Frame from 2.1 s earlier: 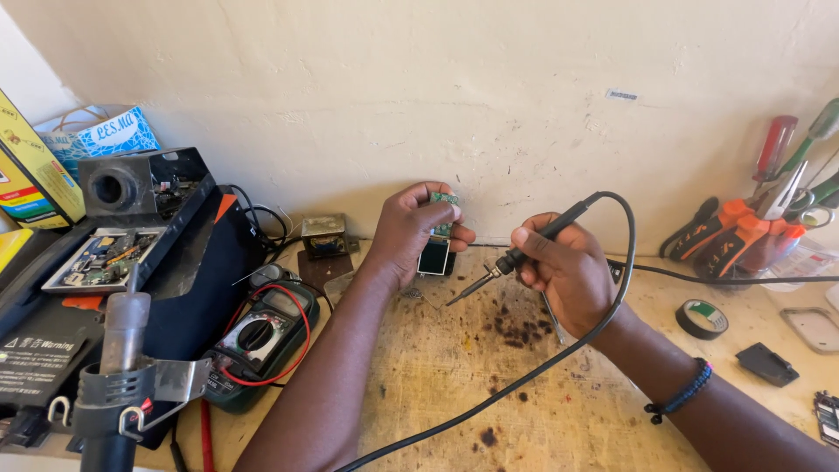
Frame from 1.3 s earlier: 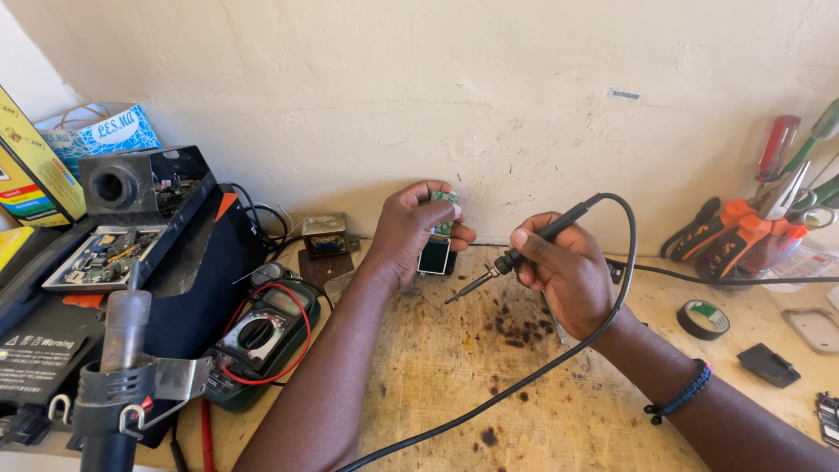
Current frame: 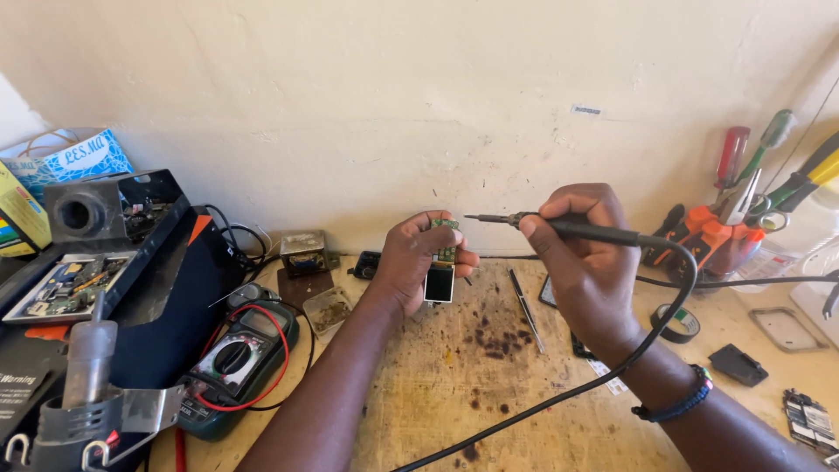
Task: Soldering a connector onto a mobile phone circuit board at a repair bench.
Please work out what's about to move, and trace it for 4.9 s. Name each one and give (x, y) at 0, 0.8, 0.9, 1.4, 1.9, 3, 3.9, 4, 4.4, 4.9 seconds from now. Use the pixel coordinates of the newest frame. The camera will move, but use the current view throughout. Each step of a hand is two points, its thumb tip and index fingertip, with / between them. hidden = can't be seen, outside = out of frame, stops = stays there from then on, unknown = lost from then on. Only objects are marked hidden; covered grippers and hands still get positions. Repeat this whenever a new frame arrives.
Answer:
black corded soldering iron: (553, 226) (536, 236) (536, 236) (537, 238) stops
right hand: (529, 221)/(543, 217) (514, 234)/(527, 232) stops

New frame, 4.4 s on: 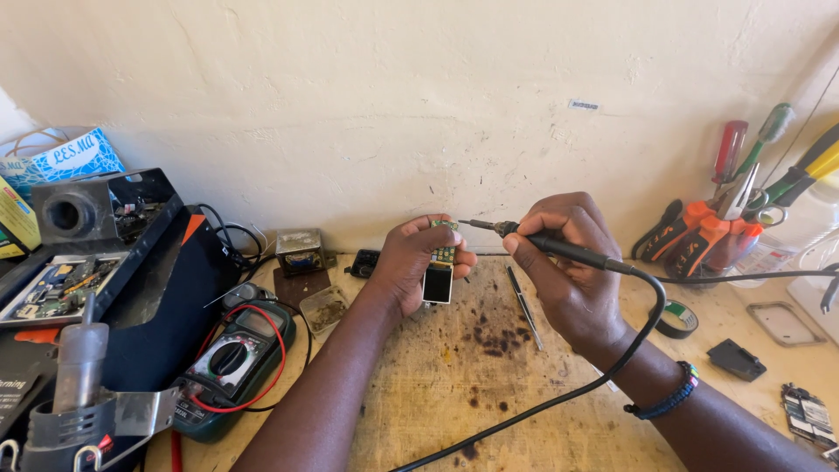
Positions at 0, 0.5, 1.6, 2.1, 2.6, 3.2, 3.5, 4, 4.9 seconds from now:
black corded soldering iron: (532, 239) (532, 240) (532, 241) (532, 241) (531, 241) (536, 237) (548, 232) (545, 232) (539, 234)
green phone circuit board with screen: (440, 262) (440, 263) (440, 263) (440, 263) (439, 263) (439, 260) (439, 259) (428, 275) (408, 266)
left hand: (460, 239)/(454, 228) (460, 239)/(456, 228) (459, 240)/(454, 228) (459, 240)/(454, 228) (458, 239)/(454, 228) (457, 238)/(453, 227) (458, 235)/(459, 220) (438, 250)/(451, 233) (411, 238)/(422, 222)

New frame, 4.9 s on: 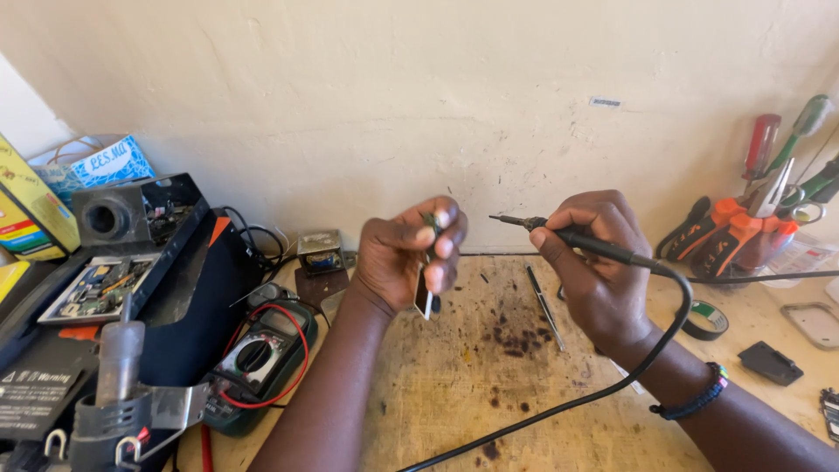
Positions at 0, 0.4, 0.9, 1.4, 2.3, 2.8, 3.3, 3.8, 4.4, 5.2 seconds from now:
black corded soldering iron: (561, 233) (531, 261) (520, 271) (518, 273) (521, 270) (573, 222) (547, 238) (545, 241) (542, 244) (540, 246)
green phone circuit board with screen: (427, 266) (410, 241) (418, 243) (419, 244) (418, 244) (437, 256) (443, 263) stops
left hand: (431, 239)/(442, 222) (417, 211)/(420, 197) (431, 216)/(433, 201) (434, 218)/(434, 202) (433, 217)/(433, 201) (461, 234)/(458, 222) (467, 246)/(467, 236) stops
right hand: (534, 225)/(553, 224) (508, 261)/(520, 256) (499, 273)/(509, 267) (498, 277)/(507, 273) (500, 271)/(512, 265) (552, 217)/(567, 211) (524, 234)/(538, 229) (519, 239)/(532, 234) (517, 241)/(529, 236) (514, 245)/(525, 241)

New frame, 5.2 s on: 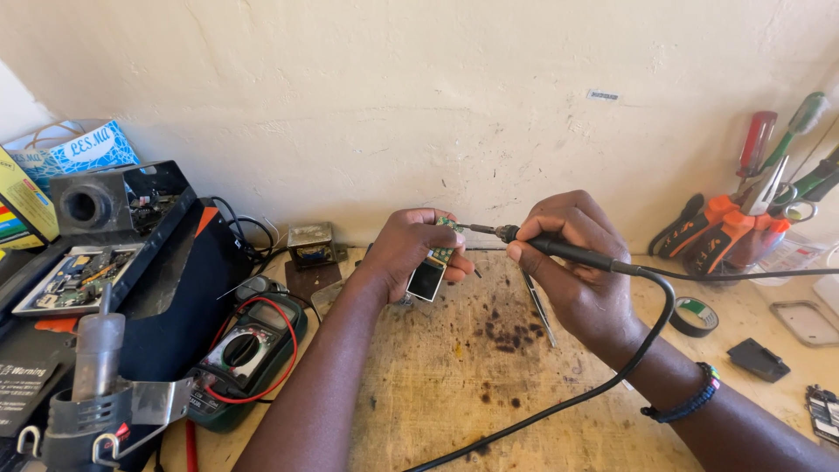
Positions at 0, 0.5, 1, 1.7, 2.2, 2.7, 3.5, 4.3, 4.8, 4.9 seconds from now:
black corded soldering iron: (536, 241) (537, 243) (540, 239) (541, 240) (539, 241) (539, 241) (589, 203) (505, 128) (257, 151) (306, 174)
green phone circuit board with screen: (435, 260) (435, 259) (436, 259) (436, 258) (436, 259) (437, 260) (440, 258) (468, 269) (498, 261) (504, 260)
left hand: (461, 242)/(462, 232) (461, 242)/(462, 232) (462, 243)/(462, 234) (463, 244)/(464, 233) (463, 243)/(464, 233) (463, 244)/(464, 234) (464, 241)/(466, 232) (495, 247)/(496, 235) (526, 236)/(534, 233) (529, 245)/(533, 234)
right hand: (509, 240)/(521, 235) (511, 240)/(522, 236) (514, 236)/(528, 231) (514, 237)/(527, 233) (512, 239)/(524, 234) (512, 238)/(526, 235) (602, 175)/(597, 191) (512, 85)/(520, 111) (231, 157)/(242, 164) (282, 184)/(292, 182)

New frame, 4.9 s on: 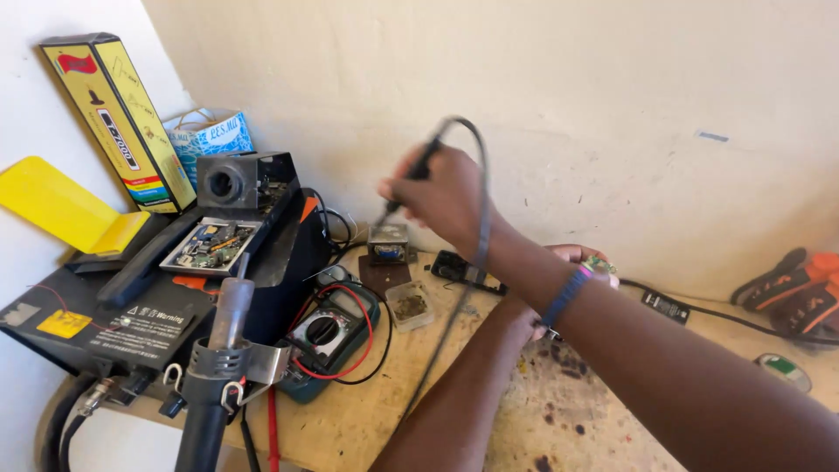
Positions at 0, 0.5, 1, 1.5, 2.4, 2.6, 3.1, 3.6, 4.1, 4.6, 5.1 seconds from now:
black corded soldering iron: (408, 184) (450, 234) (445, 237) (527, 220) (660, 276) (657, 271) (654, 270) (654, 271) (667, 268) (727, 255) (715, 258)
green phone circuit board with screen: (577, 288) (589, 296) (592, 297) (573, 327) (563, 282) (566, 286) (590, 291) (594, 293) (565, 279) (542, 293) (532, 287)
left hand: (606, 277)/(610, 267) (609, 295)/(609, 278) (605, 291)/(604, 278) (620, 292)/(613, 277) (584, 287)/(580, 276) (585, 288)/(594, 278) (604, 291)/(612, 288) (607, 291)/(616, 289) (588, 285)/(589, 276) (561, 272)/(551, 255) (553, 268)/(544, 248)
right hand: (387, 190)/(394, 190) (433, 239)/(435, 236) (433, 243)/(433, 241) (497, 217)/(514, 208) (611, 305)/(631, 277) (622, 299)/(627, 282) (617, 303)/(625, 277) (617, 304)/(623, 282) (631, 299)/(635, 271) (727, 259)/(718, 232) (737, 252)/(712, 240)

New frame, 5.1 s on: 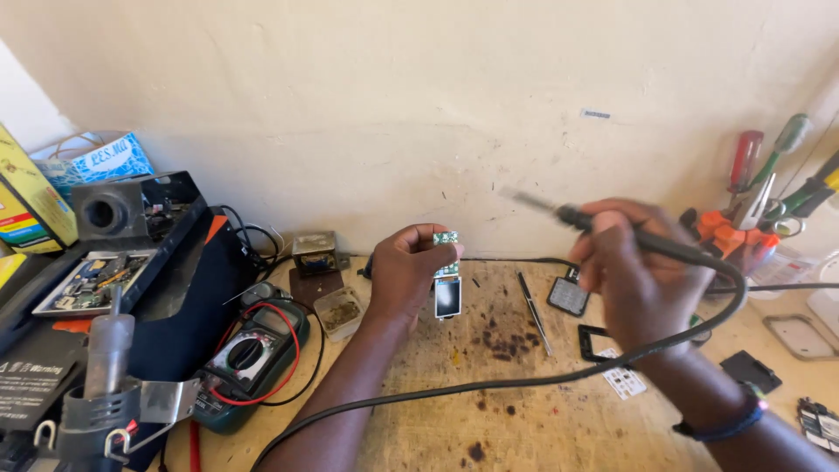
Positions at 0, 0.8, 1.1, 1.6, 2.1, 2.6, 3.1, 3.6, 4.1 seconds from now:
black corded soldering iron: (596, 226) (534, 271) (530, 279) (525, 281) (525, 282) (524, 284) (524, 285) (523, 284) (536, 269)
right hand: (613, 217)/(593, 208) (529, 268)/(523, 255) (519, 276)/(512, 266) (518, 279)/(505, 270) (520, 281)/(505, 273) (521, 285)/(504, 277) (520, 292)/(504, 279) (520, 293)/(505, 279) (531, 278)/(522, 257)

